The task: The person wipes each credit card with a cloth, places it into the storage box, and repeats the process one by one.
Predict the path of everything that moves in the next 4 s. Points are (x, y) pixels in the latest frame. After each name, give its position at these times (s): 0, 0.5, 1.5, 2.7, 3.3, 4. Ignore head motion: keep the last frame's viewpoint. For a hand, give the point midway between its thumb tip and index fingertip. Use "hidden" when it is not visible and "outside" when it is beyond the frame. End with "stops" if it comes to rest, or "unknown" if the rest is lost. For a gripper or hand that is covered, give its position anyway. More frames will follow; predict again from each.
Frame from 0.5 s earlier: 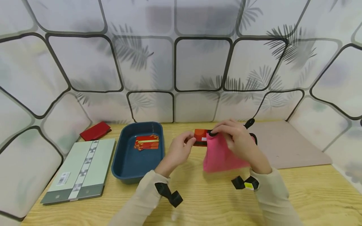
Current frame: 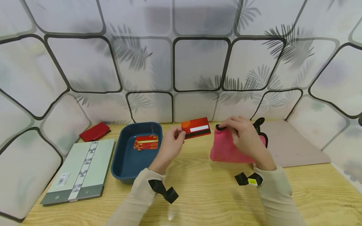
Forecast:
red credit card: (196, 128) (193, 124) (142, 131) (145, 141) stops
pink cloth with black trim: (234, 146) (232, 149) (231, 155) (221, 158) (213, 154) (216, 154)
left hand: (186, 133) (186, 128) (132, 132) (133, 139) (142, 122) (152, 130)
right hand: (224, 127) (221, 129) (218, 133) (208, 137) (199, 136) (207, 128)

